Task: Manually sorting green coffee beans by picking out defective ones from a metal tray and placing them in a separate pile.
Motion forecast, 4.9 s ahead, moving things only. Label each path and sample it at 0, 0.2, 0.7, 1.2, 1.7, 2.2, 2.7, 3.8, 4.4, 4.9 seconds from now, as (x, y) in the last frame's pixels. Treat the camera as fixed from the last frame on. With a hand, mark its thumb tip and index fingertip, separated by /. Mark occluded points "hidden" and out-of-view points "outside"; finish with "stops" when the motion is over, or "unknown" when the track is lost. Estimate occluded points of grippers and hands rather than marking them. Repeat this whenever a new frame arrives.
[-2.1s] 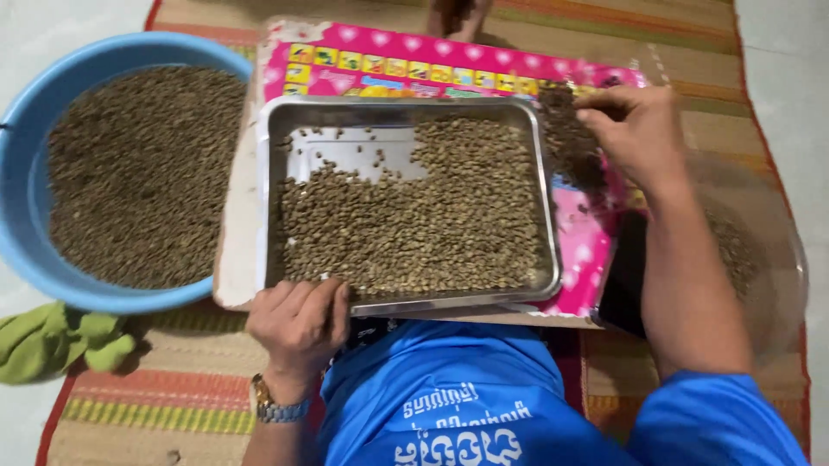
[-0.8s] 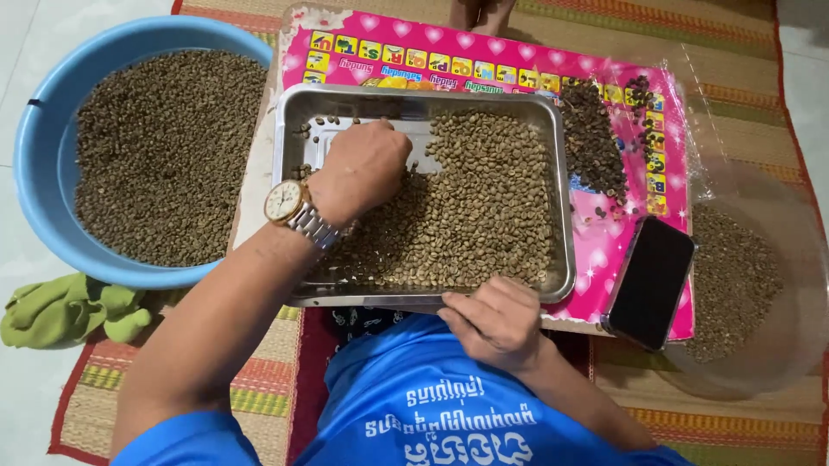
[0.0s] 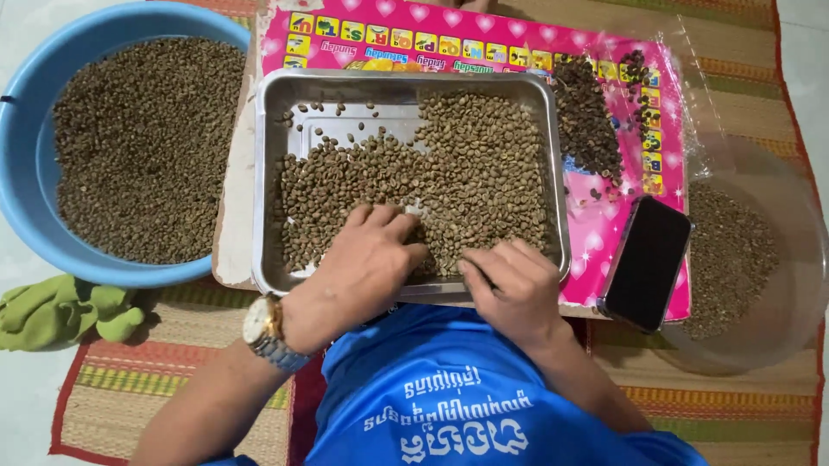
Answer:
left hand: (413, 257)/(417, 261) (387, 226)/(393, 233) (381, 216)/(383, 219) (343, 229)/(343, 230) (357, 242)/(358, 240) (443, 241)/(407, 205) (374, 218)/(337, 185) (309, 169)/(309, 178) (345, 167)/(355, 170) (329, 166)/(326, 165)
right hand: (463, 257)/(466, 253) (461, 273)/(465, 267) (456, 283)/(463, 275) (454, 288)/(463, 275) (454, 285)/(462, 274) stops

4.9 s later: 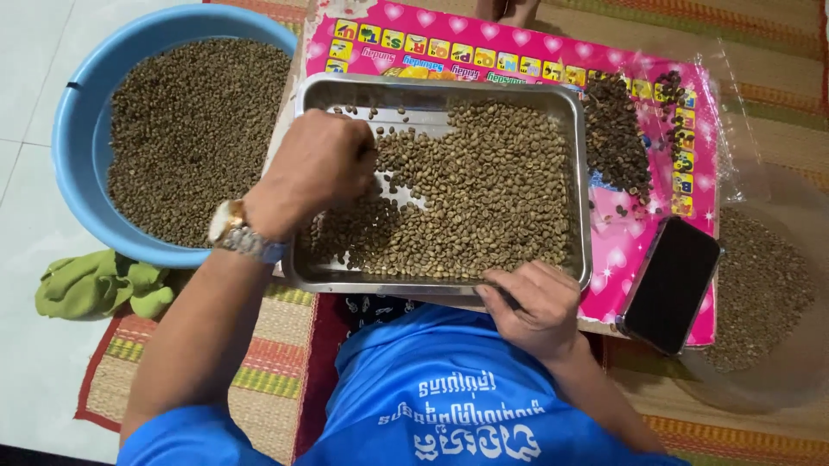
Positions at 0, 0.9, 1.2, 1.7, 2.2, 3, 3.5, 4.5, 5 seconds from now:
batch of green coffee beans: (453, 194) (455, 183) (455, 183) (455, 183) (453, 192) (444, 197) (448, 189) (445, 210) (462, 195)
left hand: (361, 161)/(358, 160) (425, 221)/(430, 217) (427, 211)/(437, 204) (467, 231)/(471, 200) (405, 229)/(395, 199) (376, 278)/(366, 261) (484, 280)/(461, 229) (401, 251)/(402, 217) (379, 240)/(374, 203)
right hand: (480, 280)/(484, 275) (467, 219)/(466, 216) (495, 227)/(501, 221) (496, 200)/(477, 198) (521, 173)/(517, 145) (478, 239)/(463, 220) (500, 227)/(486, 209) (447, 165)/(446, 175) (554, 138)/(557, 131)

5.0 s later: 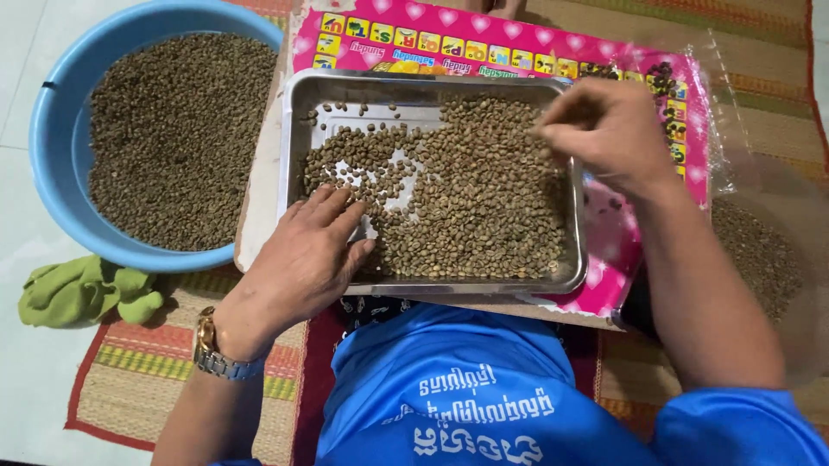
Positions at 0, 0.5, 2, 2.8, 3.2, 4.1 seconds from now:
batch of green coffee beans: (451, 194) (440, 202) (425, 209) (443, 197) (439, 205) (430, 208)
left hand: (368, 245)/(361, 206) (391, 188)/(352, 135) (380, 291)/(362, 242) (380, 225)/(364, 183) (360, 179)/(378, 135) (368, 255)/(369, 215)
right hand: (543, 132)/(546, 125) (598, 114)/(582, 95) (362, 139)/(358, 134) (611, 119)/(603, 103) (449, 122)/(444, 113) (442, 161)/(425, 164)

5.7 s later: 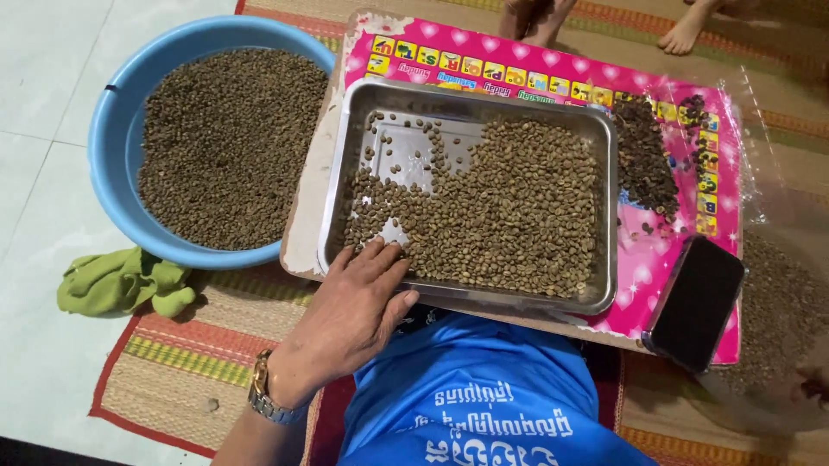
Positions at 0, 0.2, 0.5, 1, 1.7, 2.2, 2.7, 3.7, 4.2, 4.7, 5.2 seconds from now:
batch of green coffee beans: (482, 211) (482, 211) (479, 217) (471, 213) (480, 213) (481, 211) (471, 217) (475, 205) (464, 201) stops
left hand: (412, 295)/(405, 263) (412, 286)/(405, 257) (438, 276)/(425, 283) (417, 253)/(415, 234) (422, 248)/(405, 220) (469, 290)/(460, 267) (415, 220)/(395, 186) (434, 233)/(432, 206) (413, 294)/(401, 260) (408, 299)/(400, 264) (410, 302)/(401, 263)

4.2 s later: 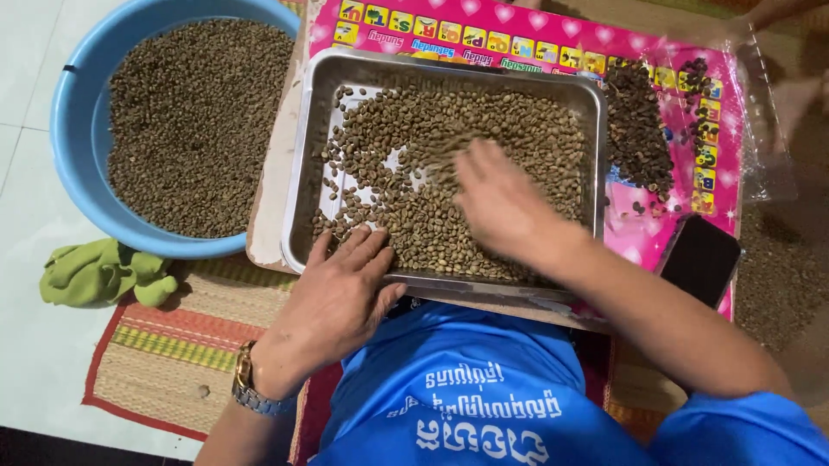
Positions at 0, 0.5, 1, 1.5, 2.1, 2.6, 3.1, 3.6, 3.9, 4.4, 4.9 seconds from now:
left hand: (403, 288)/(388, 251) (398, 293)/(387, 256) (400, 296)/(389, 254) (396, 299)/(386, 261) (395, 299)/(388, 259) (390, 295)/(386, 254) (438, 262)/(448, 258) (427, 259)/(442, 252) (373, 235)/(390, 229) (458, 249)/(464, 237) (441, 216)/(441, 163)
right hand: (461, 199)/(459, 163) (530, 153)/(527, 107) (423, 191)/(436, 129) (541, 233)/(548, 181) (532, 210)/(487, 180) (514, 208)/(485, 172) (493, 226)/(471, 219) (498, 239)/(474, 233) (529, 258)/(521, 245) (459, 286)/(464, 273) (484, 280)/(488, 282)

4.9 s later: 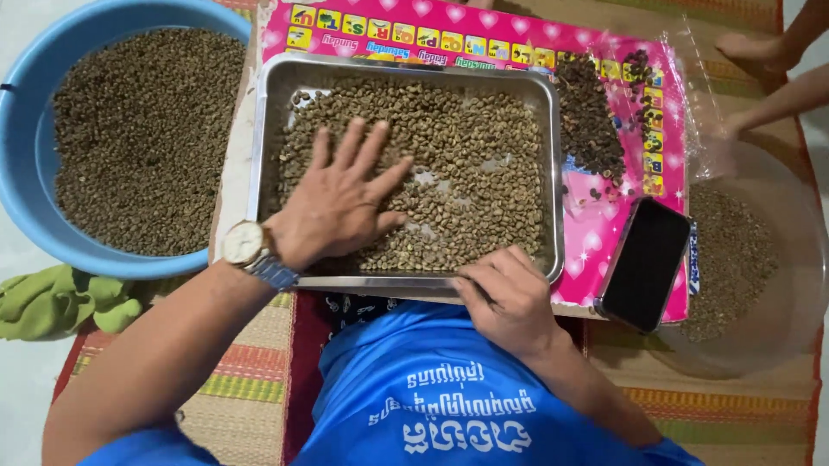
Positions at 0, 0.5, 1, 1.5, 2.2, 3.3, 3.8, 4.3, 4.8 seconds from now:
left hand: (408, 215)/(405, 162) (388, 187)/(394, 165) (418, 217)/(417, 218) (423, 181)/(421, 190) (433, 165)/(432, 175) (421, 207)/(428, 209) (381, 189)/(388, 187) (399, 185)/(399, 195) (420, 190)/(417, 197)
right hand: (453, 273)/(457, 275) (453, 280)/(461, 275) (453, 279)/(464, 272) (453, 278)/(459, 272) (453, 275)/(458, 271) (438, 208)/(427, 197) (461, 215)/(456, 206) (455, 227)/(449, 215) (475, 208)/(457, 196)

